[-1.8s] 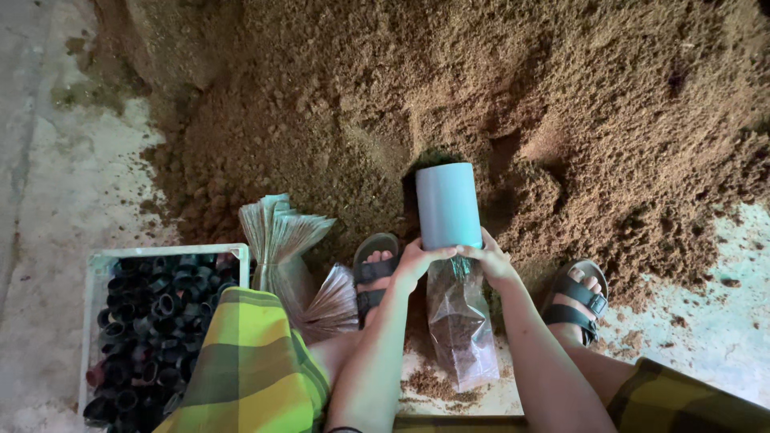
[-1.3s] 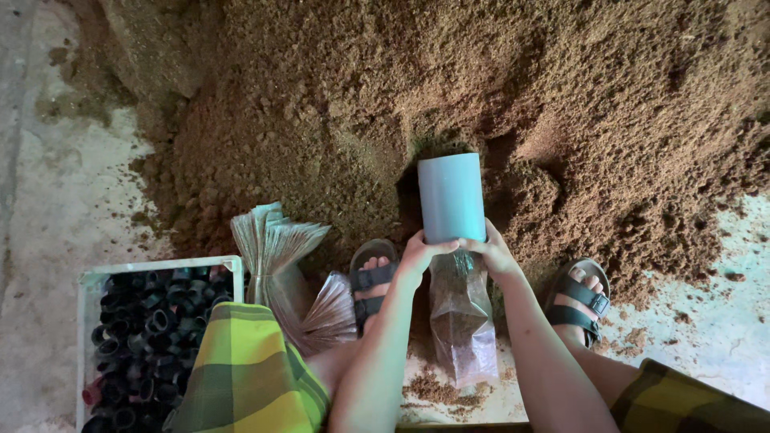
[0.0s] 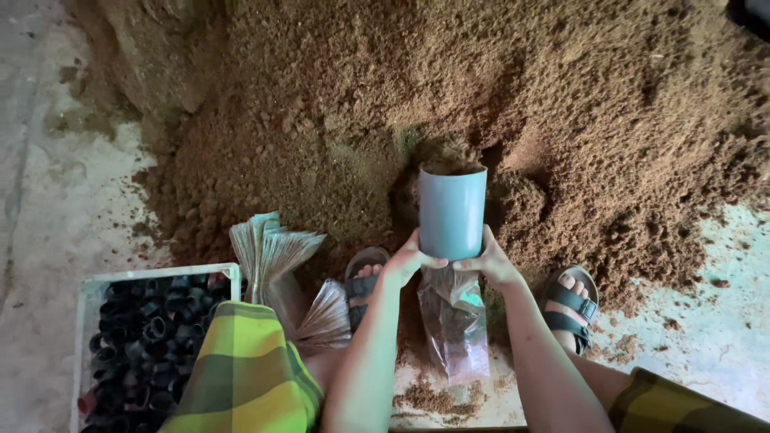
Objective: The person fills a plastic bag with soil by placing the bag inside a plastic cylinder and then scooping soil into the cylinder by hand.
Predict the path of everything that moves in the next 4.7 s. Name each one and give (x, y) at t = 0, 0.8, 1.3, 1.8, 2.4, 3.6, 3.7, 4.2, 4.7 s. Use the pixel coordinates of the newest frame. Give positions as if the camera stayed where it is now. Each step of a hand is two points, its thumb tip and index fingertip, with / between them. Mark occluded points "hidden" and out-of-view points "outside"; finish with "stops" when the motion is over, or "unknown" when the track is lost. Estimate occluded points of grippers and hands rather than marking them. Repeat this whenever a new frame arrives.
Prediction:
light blue plastic cylinder: (452, 214) (500, 203) (480, 207) (486, 205) (472, 207) (413, 223) (417, 216) (412, 204) (416, 209)
clear plastic bag: (455, 322) (466, 322) (463, 322) (466, 320) (464, 319) (452, 334) (452, 329) (439, 315) (441, 323)
left hand: (452, 266)/(434, 228) (484, 277)/(467, 208) (487, 242)/(453, 194) (501, 241)/(463, 190) (446, 243)/(453, 243) (435, 262)/(416, 252) (433, 252)/(418, 250) (429, 237)/(416, 241) (431, 244)/(417, 237)
right hand: (444, 272)/(462, 231) (480, 279)/(508, 212) (458, 276)/(509, 218) (457, 268)/(518, 214) (454, 257)/(491, 214) (416, 267)/(431, 237) (415, 261)/(432, 234) (408, 245)/(422, 222) (419, 251)/(433, 238)

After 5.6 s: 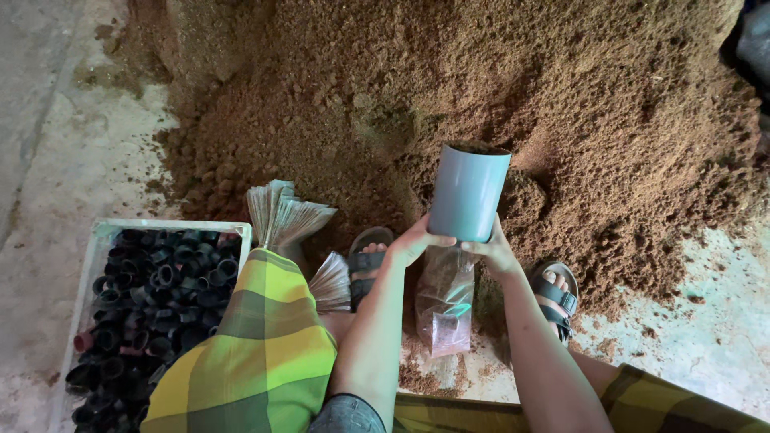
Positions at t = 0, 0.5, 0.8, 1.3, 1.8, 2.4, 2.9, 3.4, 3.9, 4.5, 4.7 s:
light blue plastic cylinder: (468, 192) (463, 200) (464, 199) (472, 198) (478, 204) (492, 222) (507, 217) (507, 206) (480, 225) (472, 223) (474, 217)
clear plastic bag: (445, 302) (446, 304) (447, 304) (449, 301) (449, 308) (458, 332) (464, 321) (463, 303) (459, 337) (458, 333) (458, 326)
left hand: (465, 243)/(448, 208) (470, 220)/(446, 195) (470, 221)/(447, 193) (459, 254)/(447, 207) (458, 262)/(453, 209) (475, 291)/(464, 216) (483, 288)/(484, 213) (462, 211)/(470, 195) (474, 297)/(459, 299) (483, 249)/(456, 239) (478, 246)/(451, 236)
right hand: (456, 247)/(477, 206) (444, 251)/(468, 212) (447, 249)/(472, 211) (455, 254)/(478, 205) (462, 269)/(475, 214) (469, 305)/(487, 237) (477, 299)/(502, 231) (484, 271)/(506, 225) (462, 276)/(478, 247) (465, 260)/(474, 251) (461, 253)/(470, 247)

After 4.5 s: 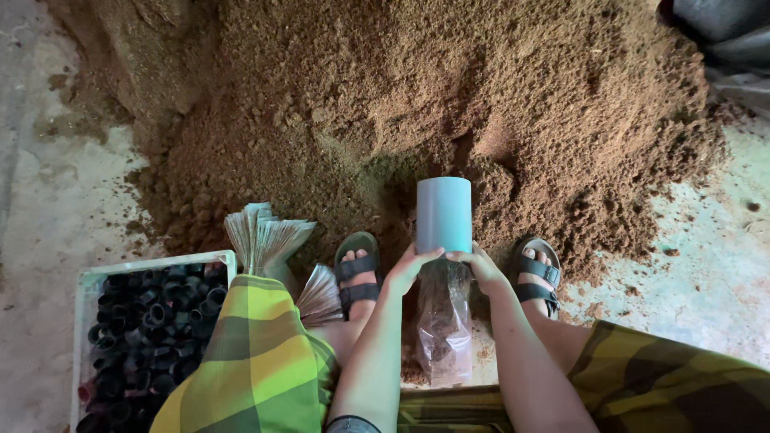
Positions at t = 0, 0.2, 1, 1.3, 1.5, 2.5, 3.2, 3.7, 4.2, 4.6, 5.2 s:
light blue plastic cylinder: (444, 215) (445, 209) (450, 197) (455, 189) (456, 188) (469, 176) stops
clear plastic bag: (445, 322) (445, 316) (443, 303) (446, 291) (448, 290) (445, 281) stops
left hand: (456, 240)/(432, 232) (452, 237)/(428, 230) (454, 226)/(434, 219) (461, 218)/(438, 213) (459, 216)/(434, 210) (457, 228)/(438, 179) (461, 242)/(439, 168) (474, 211)/(442, 160) (481, 217)/(448, 155) (474, 223)/(450, 164) (428, 203)/(419, 215)
right hand: (442, 252)/(451, 241) (437, 246)/(446, 238) (444, 228)/(457, 223) (452, 216)/(462, 220) (449, 214)/(460, 217) (446, 236)/(474, 190) (451, 240)/(491, 186) (436, 236)/(509, 187) (437, 230)/(513, 190) (439, 232)/(510, 190) (442, 227)/(497, 186)

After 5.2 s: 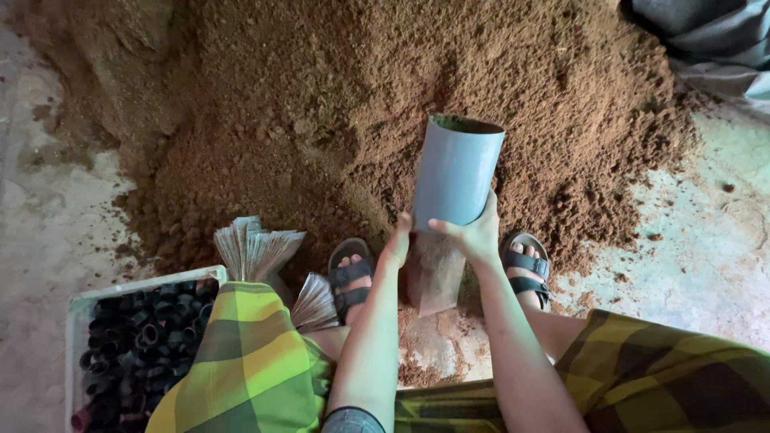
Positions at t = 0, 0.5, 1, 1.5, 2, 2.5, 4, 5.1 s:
light blue plastic cylinder: (456, 172) (443, 201) (435, 219) (427, 212) (426, 192) (427, 192) (434, 170) (446, 173)
clear plastic bag: (436, 274) (444, 314) (443, 322) (437, 316) (434, 296) (434, 293) (427, 278) (429, 281)
left hand: (416, 203)/(408, 217) (430, 243)/(436, 260) (412, 255)/(418, 258) (435, 237)/(407, 232) (430, 213)/(406, 214) (431, 216)/(409, 212) (438, 235)/(416, 180) (450, 215)/(423, 173)
right hand: (429, 224)/(480, 181) (425, 239)/(466, 216) (420, 250)/(448, 236) (429, 237)/(442, 226) (430, 223)/(446, 206) (416, 216)/(445, 200) (422, 235)/(456, 184) (409, 230)/(493, 174)

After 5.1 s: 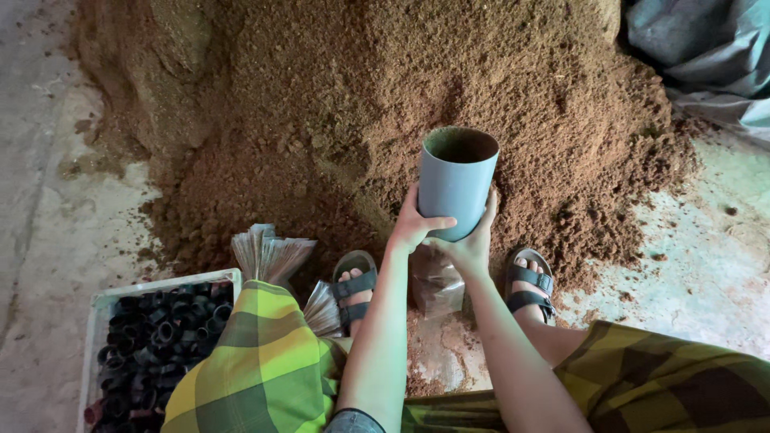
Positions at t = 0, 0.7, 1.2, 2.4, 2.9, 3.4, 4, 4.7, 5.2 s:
light blue plastic cylinder: (456, 182) (451, 186) (455, 180) (437, 212) (422, 209) (421, 199) (419, 198) (422, 196) (427, 182)
clear plastic bag: (438, 283) (436, 282) (439, 280) (449, 319) (440, 308) (439, 304) (432, 294) (433, 291) (434, 278)
left hand: (459, 221)/(434, 183) (458, 220)/(439, 169) (459, 209)/(439, 165) (429, 260)/(443, 284) (413, 248)/(428, 275) (404, 239)/(404, 247) (427, 218)/(400, 222) (424, 219)/(404, 211) (428, 213)/(408, 198)
right hand: (420, 232)/(500, 183) (420, 234)/(494, 198) (421, 231)/(487, 193) (420, 246)/(461, 224) (410, 237)/(444, 220) (411, 229)/(444, 213) (418, 224)/(431, 225) (412, 223)/(430, 216) (422, 209)/(440, 204)

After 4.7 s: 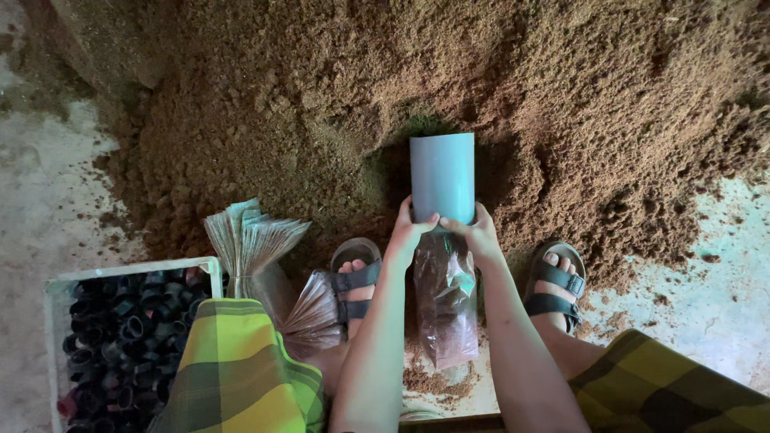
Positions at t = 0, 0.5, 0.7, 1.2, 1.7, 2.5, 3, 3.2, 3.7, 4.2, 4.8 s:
light blue plastic cylinder: (443, 180) (450, 162) (453, 160) (455, 164) (476, 164) (507, 173) (472, 205) (446, 225) (438, 210) (449, 219) (452, 201)
clear plastic bag: (446, 301) (448, 285) (450, 282) (450, 284) (456, 291) (457, 292) (455, 337) (454, 342) (448, 329) (451, 335) (449, 321)
left hand: (443, 211)/(417, 192) (448, 204)/(423, 176) (451, 199)/(426, 173) (454, 203)/(426, 172) (471, 237)/(452, 179) (480, 263)/(464, 186) (495, 259)/(454, 221) (462, 260)/(439, 250) (450, 248)/(428, 246) (466, 267)/(444, 252) (460, 240)/(438, 231)
right hand: (428, 220)/(451, 206) (442, 201)/(465, 191) (442, 194)/(465, 186) (440, 211)/(465, 187) (457, 236)/(489, 180) (471, 257)/(518, 180) (464, 245)/(469, 240) (445, 265)/(460, 255) (433, 248)/(446, 245) (449, 261)/(455, 250) (453, 233)/(463, 236)

